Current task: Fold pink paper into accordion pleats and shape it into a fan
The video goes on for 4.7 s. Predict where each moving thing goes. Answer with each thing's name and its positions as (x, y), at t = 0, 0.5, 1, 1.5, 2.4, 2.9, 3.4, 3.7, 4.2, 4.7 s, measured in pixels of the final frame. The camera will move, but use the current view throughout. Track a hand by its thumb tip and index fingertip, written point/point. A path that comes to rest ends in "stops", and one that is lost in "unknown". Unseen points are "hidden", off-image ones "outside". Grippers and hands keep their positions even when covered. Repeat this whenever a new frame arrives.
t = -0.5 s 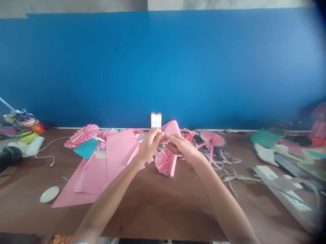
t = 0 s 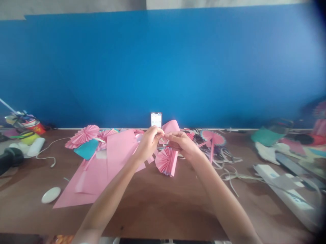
pink pleated paper fan: (167, 161) (167, 161) (167, 161) (167, 161) (168, 163) (166, 152) (165, 150) stops
thin tying thread: (165, 136) (164, 134) (165, 136) (165, 135) (175, 133) (174, 135) (168, 140) (167, 142) (167, 143) hidden
left hand: (163, 133)/(162, 138) (161, 132)/(160, 136) (163, 133)/(159, 142) (163, 132)/(158, 144) (167, 163)/(165, 149) (164, 145)/(163, 139) unknown
right hand: (165, 135)/(166, 141) (167, 134)/(168, 136) (169, 138)/(168, 139) (168, 136)/(167, 138) (180, 132)/(179, 133) (178, 134)/(177, 135) (173, 142)/(169, 143) (174, 144)/(169, 145) (173, 146)/(167, 148) (173, 146)/(168, 150)

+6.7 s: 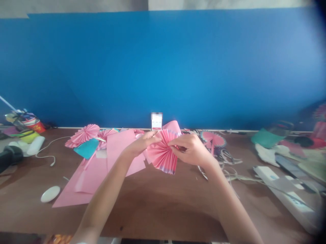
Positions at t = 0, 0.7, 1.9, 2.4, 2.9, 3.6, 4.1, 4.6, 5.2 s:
pink pleated paper fan: (164, 150) (164, 148) (169, 133) (170, 133) (171, 132) stops
right hand: (176, 147)/(170, 151) (176, 146)/(170, 151) (174, 136)/(172, 138) (174, 137)/(173, 138) (174, 138)/(173, 139) (174, 138)/(173, 139) (169, 135)/(173, 143) (168, 137)/(170, 143) (170, 135)/(170, 138)

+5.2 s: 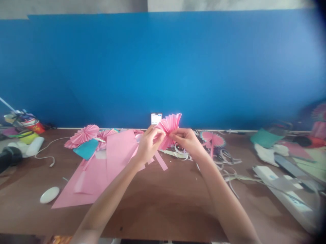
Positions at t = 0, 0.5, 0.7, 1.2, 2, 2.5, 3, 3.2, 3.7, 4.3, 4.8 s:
pink pleated paper fan: (170, 130) (169, 134) (168, 134) (166, 133) (166, 134) (163, 135) stops
left hand: (163, 135)/(164, 137) (162, 134)/(161, 141) (161, 133)/(160, 140) (159, 131)/(158, 139) (161, 131)/(159, 139) (157, 130)/(157, 136) (157, 131)/(158, 137) (157, 132)/(158, 137) (157, 131)/(158, 136) (157, 132)/(159, 137) (159, 132)/(161, 137)

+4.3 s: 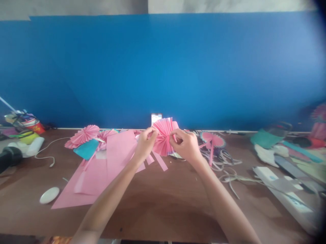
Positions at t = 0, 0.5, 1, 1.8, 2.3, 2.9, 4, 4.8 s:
pink pleated paper fan: (164, 136) (164, 136) (164, 136) (164, 129) (164, 129) (162, 129) (160, 130) (165, 126)
left hand: (157, 132)/(159, 137) (159, 132)/(161, 137) (159, 133)/(161, 137) (161, 132)/(160, 133) (164, 134)/(160, 133) (163, 133)/(158, 130) (159, 131)/(151, 125) (160, 134)/(160, 127)
right hand: (173, 137)/(171, 139) (171, 138)/(169, 140) (172, 137)/(171, 139) (172, 140)/(170, 141) (172, 140)/(171, 140) (175, 137)/(174, 139) (168, 140)/(165, 140) (177, 132)/(177, 135)

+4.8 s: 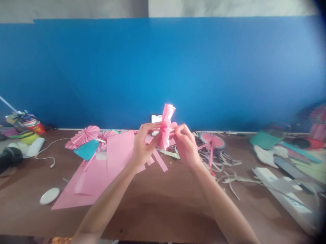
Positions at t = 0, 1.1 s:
left hand: (161, 134)/(161, 127) (160, 136)/(163, 136)

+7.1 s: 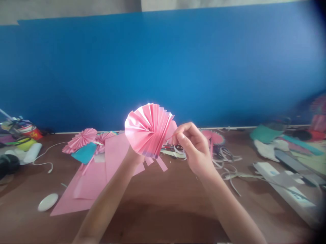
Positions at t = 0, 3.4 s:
right hand: (179, 134)/(178, 139) (173, 140)/(172, 142)

